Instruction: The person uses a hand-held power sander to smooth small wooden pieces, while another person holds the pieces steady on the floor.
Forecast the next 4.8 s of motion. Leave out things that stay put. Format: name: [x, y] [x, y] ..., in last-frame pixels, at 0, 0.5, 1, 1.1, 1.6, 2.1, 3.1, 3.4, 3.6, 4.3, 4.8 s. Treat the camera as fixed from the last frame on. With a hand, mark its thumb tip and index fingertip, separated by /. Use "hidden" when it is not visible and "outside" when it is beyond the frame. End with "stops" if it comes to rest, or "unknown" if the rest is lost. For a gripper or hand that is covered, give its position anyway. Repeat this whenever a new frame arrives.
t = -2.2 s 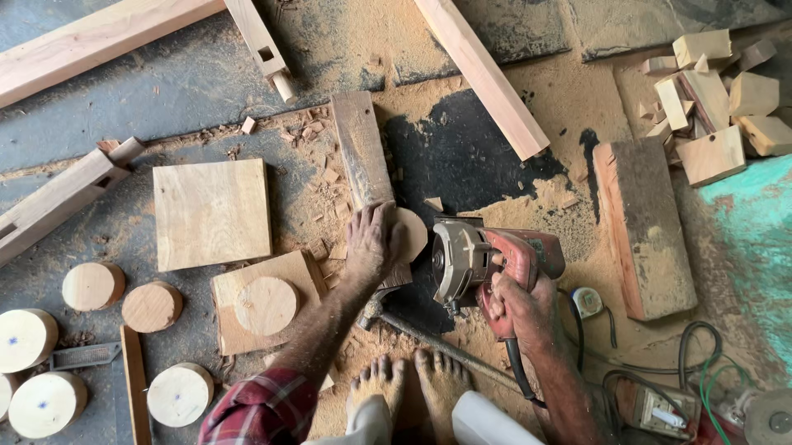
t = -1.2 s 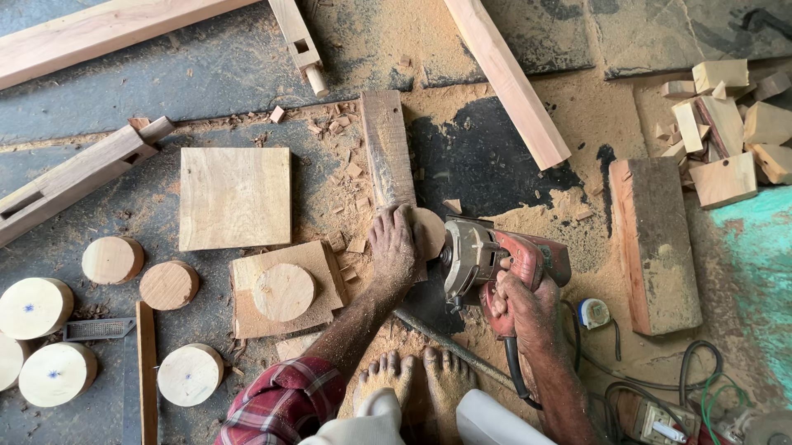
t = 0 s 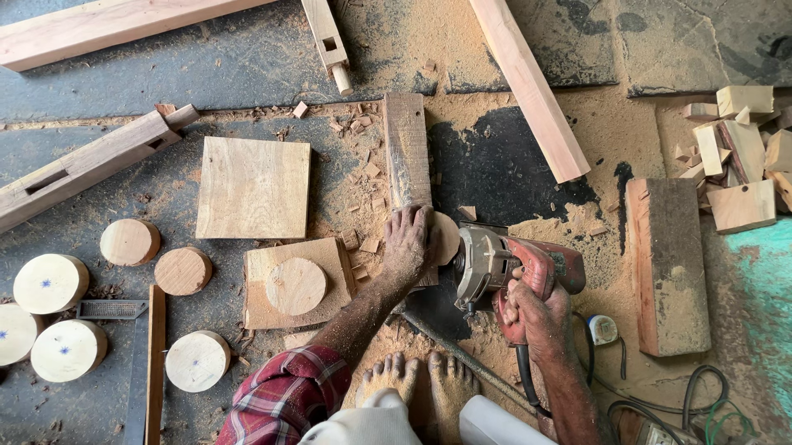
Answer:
left hand: [434, 229]/[426, 206] [436, 231]/[431, 207] [433, 227]/[419, 204] [434, 227]/[419, 204] [436, 228]/[426, 203] [438, 229]/[430, 204] [423, 228]/[412, 205] [425, 229]/[416, 206] [426, 229]/[420, 208] [421, 231]/[405, 200] [427, 231]/[410, 210]
right hand: [515, 288]/[514, 275] [513, 281]/[514, 270] [516, 285]/[513, 269] [514, 286]/[510, 270] [516, 284]/[515, 270] [519, 282]/[518, 267] [512, 290]/[509, 291] [512, 291]/[510, 274] [507, 288]/[506, 276] [521, 297]/[517, 282] [510, 293]/[509, 277]

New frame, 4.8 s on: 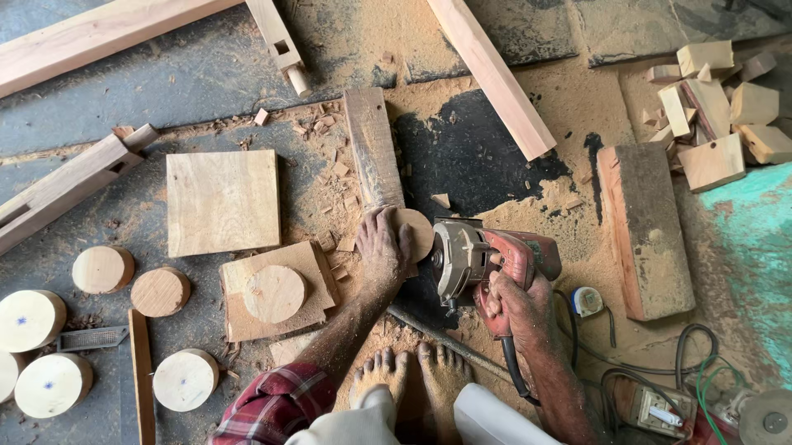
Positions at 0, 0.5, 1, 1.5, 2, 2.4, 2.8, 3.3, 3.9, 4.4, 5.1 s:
red hand-held power saw/sander: [493, 261] [493, 260] [493, 260] [492, 259] [491, 251] [494, 254] [493, 258] [492, 244] [493, 261] [489, 256] [540, 269]
left hand: [407, 224]/[388, 204] [408, 226]/[393, 204] [406, 225]/[393, 203] [407, 227]/[396, 204] [408, 226]/[399, 204] [407, 226]/[399, 203] [409, 226]/[400, 203] [408, 224]/[397, 202] [404, 220]/[393, 199] [406, 222]/[397, 202] [352, 200]/[353, 188]
right hand: [495, 277]/[493, 261] [492, 277]/[491, 265] [495, 276]/[492, 262] [492, 273]/[491, 262] [490, 265]/[486, 255] [499, 271]/[494, 255] [494, 274]/[489, 259] [497, 259]/[492, 244] [499, 276]/[495, 261] [489, 271]/[487, 261] [558, 275]/[555, 280]

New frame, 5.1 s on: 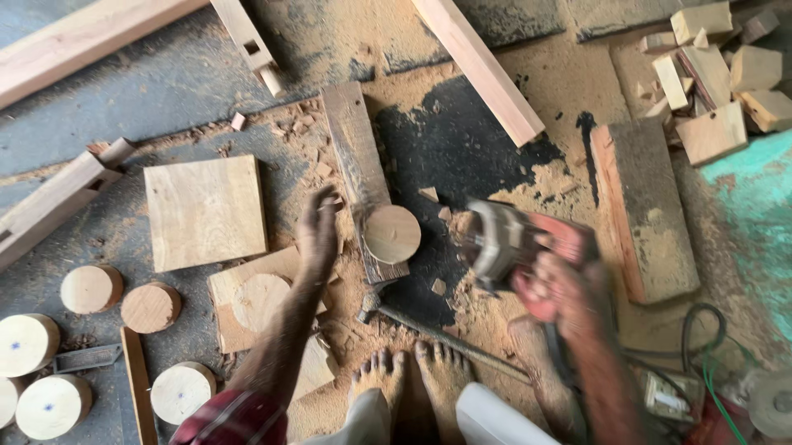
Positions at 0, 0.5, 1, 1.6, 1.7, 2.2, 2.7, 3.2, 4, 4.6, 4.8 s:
red hand-held power saw/sander: [530, 253] [654, 245] [667, 185] [634, 182] [658, 189] stops
round wooden disc: [392, 234] [392, 234] [389, 236] [372, 246] [362, 255] [358, 257] [293, 309] outside [156, 359] stops
small square wooden block: [312, 368] [312, 368] [312, 368] [312, 368] [312, 368] [312, 368] [312, 368] [312, 368] [292, 387] [368, 265] [377, 244]
left hand: [332, 198]/[333, 186] [264, 235]/[263, 224] [391, 270]/[354, 215] [367, 255]/[354, 233] [339, 263]/[337, 249] [338, 275]/[334, 253] [262, 332]/[253, 315] outside [308, 379]/[281, 354] [355, 246]/[339, 239] [364, 241]/[337, 209]
right hand: [545, 260]/[543, 264] [690, 249]/[684, 232] [685, 196]/[685, 190] [659, 194]/[679, 188] [543, 213]/[546, 180] [471, 177]/[471, 182] [656, 284]/[659, 267] [459, 349]/[457, 312] [328, 362]/[331, 320] [565, 279]/[582, 263] [710, 251]/[724, 264]

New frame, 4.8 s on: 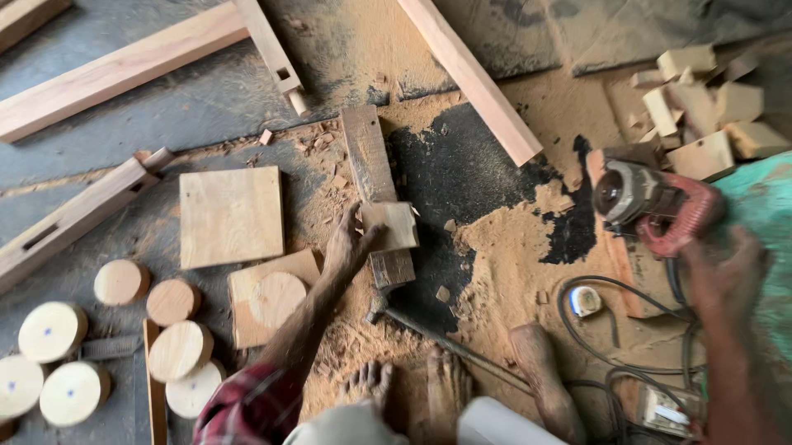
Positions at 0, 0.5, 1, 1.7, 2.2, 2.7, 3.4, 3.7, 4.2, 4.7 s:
red hand-held power saw/sander: [658, 204] [643, 175] [465, 232] [454, 236] [461, 233] [460, 221] [454, 195] [455, 182] [466, 208] [454, 209]
small square wooden block: [390, 226] [395, 206] [384, 207] [383, 201] [390, 203] [389, 198] [387, 196] [390, 197] [383, 190] [387, 191]
left hand: [378, 230]/[356, 205] [384, 199]/[378, 180] [376, 197]/[359, 169] [381, 192]/[347, 170] [386, 196]/[357, 176] [386, 191]/[358, 170] stops
right hand: [681, 240]/[695, 253] [665, 162]/[666, 153] [467, 243]/[467, 222] [452, 249]/[453, 228] [459, 244]/[459, 234] [460, 234]/[460, 226] [453, 209]/[453, 204] [451, 189]/[451, 185] [463, 222]/[464, 211] [453, 222]/[453, 210]

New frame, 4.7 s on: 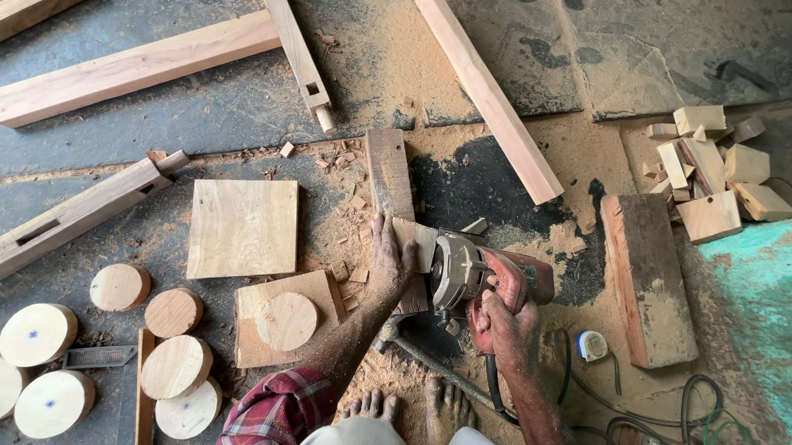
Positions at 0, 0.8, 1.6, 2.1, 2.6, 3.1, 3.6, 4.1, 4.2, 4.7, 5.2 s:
red hand-held power saw/sander: [488, 278] [489, 276] [520, 257] [494, 283] [490, 280] [488, 272] [497, 273] [488, 279] stops
left hand: [411, 242]/[384, 214] [417, 243]/[393, 216] [418, 245]/[394, 215] [414, 241]/[400, 217] [415, 241]/[400, 217] [417, 243]/[407, 217] [417, 240]/[400, 224] [415, 241]/[401, 225] [415, 240]/[401, 225] [420, 249]/[412, 226] [408, 251]/[382, 214]
right hand: [488, 296]/[487, 281] [491, 294]/[490, 284] [516, 271]/[516, 261] [494, 298]/[492, 283] [492, 295]/[491, 281] [491, 285]/[490, 268] [500, 290]/[500, 271] [488, 293]/[488, 280] [489, 294]/[487, 281] [484, 288]/[484, 280] [491, 291]/[490, 278]

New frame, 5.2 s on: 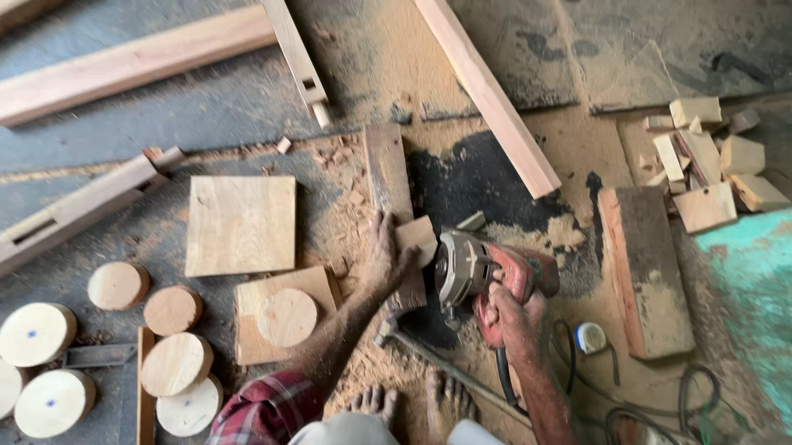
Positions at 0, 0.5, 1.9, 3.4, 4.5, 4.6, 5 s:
red hand-held power saw/sander: [493, 274] [493, 275] [469, 260] [497, 292] [496, 272] [496, 268] [496, 251]
small square wooden block: [415, 242] [417, 242] [390, 237] [419, 254] [421, 248] stops
left hand: [412, 247]/[386, 211] [420, 246]/[407, 222] [389, 242]/[351, 213] [414, 260]/[393, 225] [420, 258]/[399, 222] stops
right hand: [495, 287]/[495, 274] [493, 289]/[492, 276] [466, 274]/[464, 265] [499, 305]/[497, 289] [496, 290]/[495, 279] [495, 289]/[494, 278] [488, 264]/[489, 260]

